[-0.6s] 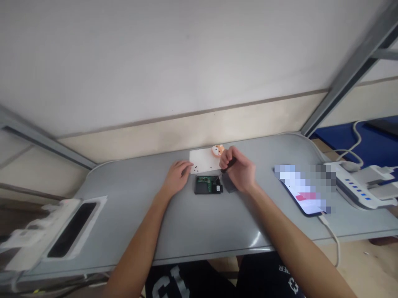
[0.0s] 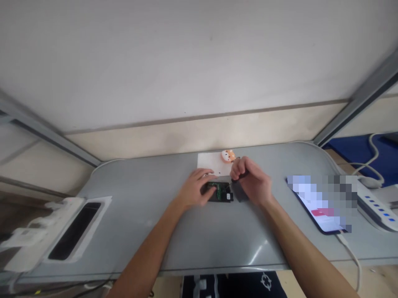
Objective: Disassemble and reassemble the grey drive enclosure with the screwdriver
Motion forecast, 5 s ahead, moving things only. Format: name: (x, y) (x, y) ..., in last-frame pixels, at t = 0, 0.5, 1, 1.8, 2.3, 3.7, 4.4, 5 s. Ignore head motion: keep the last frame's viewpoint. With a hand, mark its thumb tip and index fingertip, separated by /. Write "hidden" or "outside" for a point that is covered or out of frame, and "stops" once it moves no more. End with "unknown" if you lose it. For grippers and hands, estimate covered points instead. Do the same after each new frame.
black and yellow screwdriver: (240, 174) (236, 173) (234, 173) (237, 170) (239, 172) (232, 171) (236, 169) (236, 166)
left hand: (213, 187)/(217, 179) (225, 202)/(224, 192) (225, 201)/(225, 194) (226, 200)/(223, 193) (225, 200)/(224, 191) (224, 203)/(223, 198) stops
right hand: (246, 161)/(245, 174) (243, 159)/(236, 166) (245, 158)/(235, 169) (249, 153)/(238, 162) (251, 154)/(246, 163) (240, 153)/(234, 162) (247, 153)/(238, 161) (243, 156)/(237, 153)

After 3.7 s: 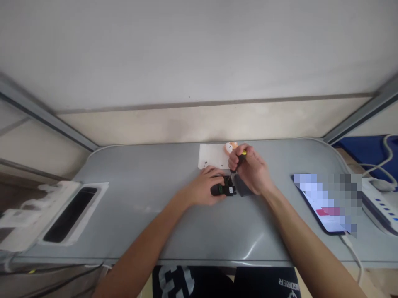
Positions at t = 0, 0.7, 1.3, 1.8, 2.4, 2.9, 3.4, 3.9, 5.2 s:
left hand: (225, 196)/(224, 191) (225, 195)/(224, 191) (225, 195)/(224, 191) (226, 195)/(224, 190) (226, 195)/(225, 190) (225, 195)/(225, 190) (224, 194)/(226, 190) (224, 194)/(227, 189) (224, 194)/(228, 181)
right hand: (249, 144)/(240, 154) (257, 145)/(245, 154) (251, 148)/(244, 145) (254, 147)/(250, 155) (254, 147)/(247, 159) (252, 148)/(246, 154) (253, 148)/(250, 156) (257, 145)/(248, 155) (248, 149)/(240, 157)

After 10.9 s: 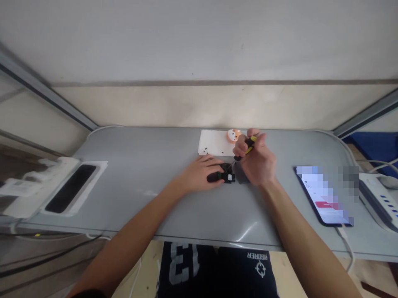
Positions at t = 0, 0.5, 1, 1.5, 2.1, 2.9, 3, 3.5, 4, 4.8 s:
right hand: (259, 131)/(250, 139) (262, 129)/(248, 136) (262, 128)/(247, 139) (259, 130)/(247, 138) (253, 133)/(247, 138) (261, 132)/(249, 143) (261, 132)/(250, 142) (261, 130)/(249, 137) (260, 133)/(244, 142) (253, 135)/(239, 145)

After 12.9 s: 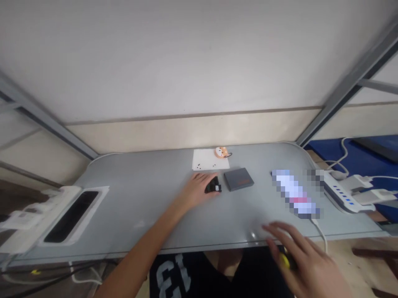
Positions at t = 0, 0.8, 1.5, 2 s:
green circuit board: (213, 185) (215, 207) (214, 202) (214, 202)
grey enclosure cover: (238, 179) (238, 179) (234, 180) (230, 180)
grey enclosure base tray: (210, 185) (210, 185) (203, 185) (200, 182)
left hand: (219, 192)/(219, 174) (225, 217)/(228, 197) (197, 185)/(199, 179) (199, 192)/(198, 175)

